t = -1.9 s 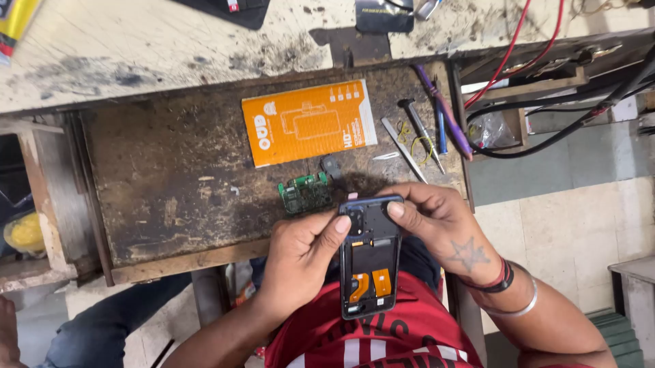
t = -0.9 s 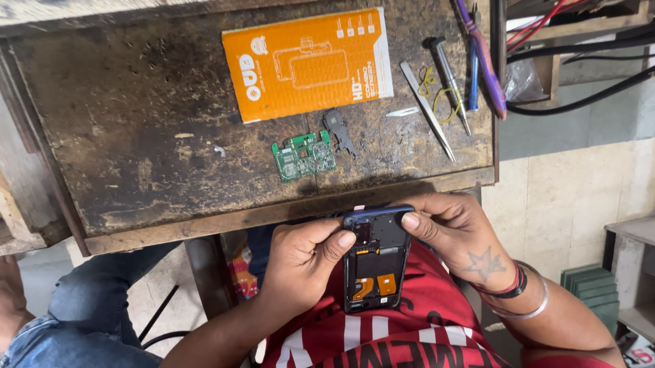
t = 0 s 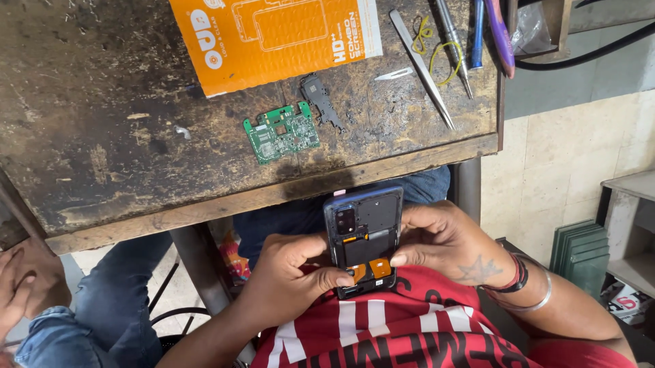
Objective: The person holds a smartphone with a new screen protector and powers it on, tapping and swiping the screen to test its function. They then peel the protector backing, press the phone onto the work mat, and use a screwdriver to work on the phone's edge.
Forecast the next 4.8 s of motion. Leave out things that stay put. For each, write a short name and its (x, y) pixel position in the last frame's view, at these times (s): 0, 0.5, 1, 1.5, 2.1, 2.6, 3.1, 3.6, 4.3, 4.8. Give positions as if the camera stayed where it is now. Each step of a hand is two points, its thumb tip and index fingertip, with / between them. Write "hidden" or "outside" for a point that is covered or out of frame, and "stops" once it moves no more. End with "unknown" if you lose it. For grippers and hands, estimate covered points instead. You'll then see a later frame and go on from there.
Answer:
blue smartphone with open back: (364, 241) (361, 245) (352, 231) (339, 173) (330, 184) (361, 250) (356, 239) (352, 243) (349, 243) (342, 243)
left hand: (354, 277)/(352, 251) (351, 284)/(349, 266) (349, 274)/(350, 254) (356, 249)/(349, 208) (316, 230)/(324, 199) (273, 240)/(364, 231) (339, 211)/(393, 219) (339, 204)/(395, 219) (331, 208)/(386, 216) (305, 213)/(378, 216)
right hand: (397, 261)/(381, 240) (392, 267)/(379, 250) (388, 264)/(373, 243) (380, 238)/(372, 217) (399, 237)/(381, 216) (423, 212)/(405, 202) (378, 215)/(377, 175) (379, 227)/(377, 178) (386, 227)/(388, 185) (362, 137)/(366, 113)

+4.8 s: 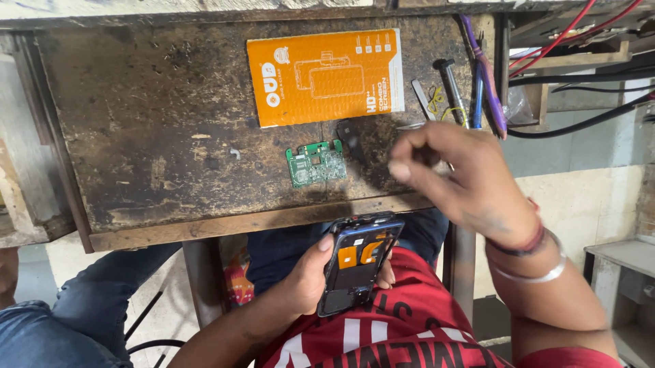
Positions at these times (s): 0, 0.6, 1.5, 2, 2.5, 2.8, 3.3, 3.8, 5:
blue smartphone with open back: (357, 266) (344, 263) (354, 268) (357, 268) (355, 266) (354, 265) (354, 267) (357, 270) (360, 278)
small black plastic speaker module: (352, 143) (378, 158) (417, 181) (390, 207) (373, 214) hidden hidden hidden hidden
left hand: (327, 234)/(389, 245) (303, 231)/(378, 239) (316, 232)/(389, 247) (321, 234)/(389, 249) (319, 228)/(387, 242) (314, 226)/(381, 234) (316, 228)/(382, 236) (319, 233)/(388, 256) (324, 268)/(392, 262)
right hand: (388, 171)/(393, 152) (357, 149)/(364, 128) (411, 187)/(413, 182) (410, 208)/(413, 196) (402, 220)/(396, 207) (395, 238)/(386, 209) (390, 236)/(381, 211) (394, 235)/(385, 219) (396, 240)/(392, 226)

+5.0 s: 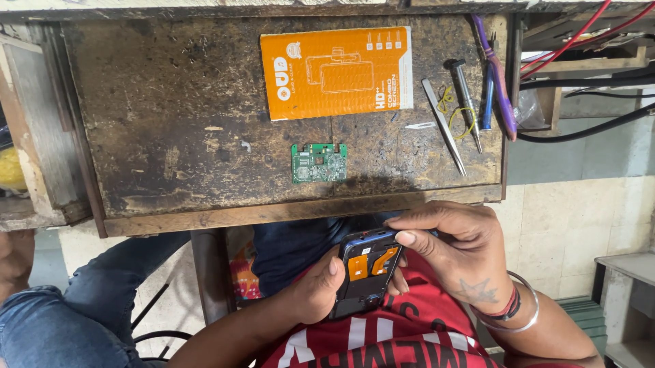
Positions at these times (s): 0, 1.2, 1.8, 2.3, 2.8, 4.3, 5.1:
blue smartphone with open back: (364, 272) (365, 272) (365, 272) (364, 269) (364, 265) (341, 123) (335, 124)
left hand: (329, 260)/(397, 259) (348, 247)/(356, 235) (353, 259)/(355, 240) (353, 276)/(340, 270) (348, 291)/(345, 278) (247, 65)/(387, 82) (254, 76)/(363, 66)
right hand: (402, 236)/(398, 223) (406, 246)/(395, 236) (404, 259)/(395, 240) (393, 278)/(382, 256) (383, 294)/(371, 272) (365, 170)/(356, 155) (354, 166)/(345, 140)

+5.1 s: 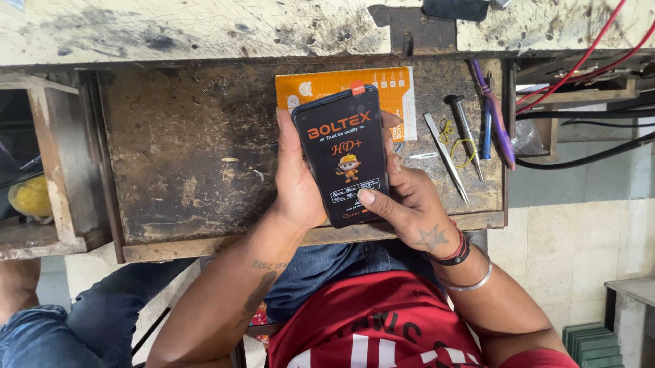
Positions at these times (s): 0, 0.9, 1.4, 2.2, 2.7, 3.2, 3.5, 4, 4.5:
blue smartphone with open back: (344, 156) (343, 159) (353, 158) (387, 138) (378, 139) (379, 147) (380, 145) (374, 142) (377, 147)
left hand: (271, 115)/(370, 106) (273, 114)/(368, 100) (283, 116)/(381, 108) (351, 141)/(347, 128) (339, 148)/(328, 147) (337, 148)/(330, 141) (343, 148)/(332, 141) (331, 143)/(321, 149) (334, 147)/(324, 146)
right hand: (362, 194)/(353, 170) (360, 202)/(350, 179) (372, 194)/(355, 184) (394, 174)/(382, 157) (384, 175)/(374, 153) (393, 178)/(375, 153) (391, 176)/(377, 150) (386, 176)/(376, 151) (392, 178)/(375, 153)

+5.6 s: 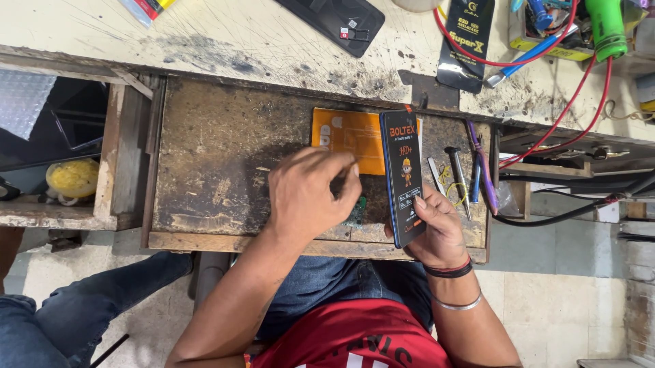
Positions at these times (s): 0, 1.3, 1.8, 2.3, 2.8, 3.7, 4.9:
blue smartphone with open back: (403, 178) (415, 172) (411, 172) (412, 173) (390, 220) (367, 183) (371, 206)
left hand: (349, 166)/(346, 159) (387, 195)/(380, 189) (384, 187)/(379, 175) (384, 186)/(381, 176) (383, 212)/(401, 155) (379, 190)/(359, 162) (388, 206)/(364, 165)
right hand: (420, 200)/(399, 191) (407, 202)/(400, 176) (405, 203)/(396, 182) (403, 203)/(395, 183) (414, 235)/(394, 242) (400, 228)/(399, 211) (399, 222)/(395, 222)

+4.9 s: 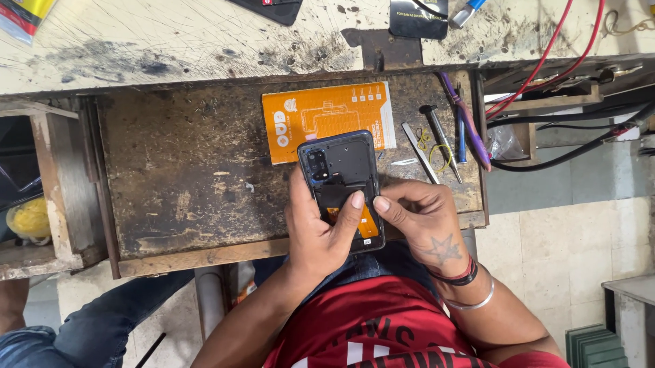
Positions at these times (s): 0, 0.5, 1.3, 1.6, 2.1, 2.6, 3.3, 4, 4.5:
blue smartphone with open back: (343, 192) (341, 191) (339, 188) (336, 188) (337, 190) (341, 182) (303, 167) (309, 178) (316, 186)
left hand: (357, 193)/(324, 151) (355, 192)/(318, 146) (354, 190)/(321, 146) (351, 189)/(319, 146) (350, 191)/(325, 154) (355, 198)/(302, 140) (255, 149)/(316, 122) (269, 164)/(324, 141) (279, 170)/(332, 147)
right hand: (379, 202)/(376, 202) (378, 205)/(373, 200) (378, 219)/(376, 204) (374, 217)/(377, 205) (374, 237)/(373, 218) (367, 229)/(372, 210) (382, 196)/(392, 168) (386, 186)/(391, 162) (390, 185)/(393, 162)

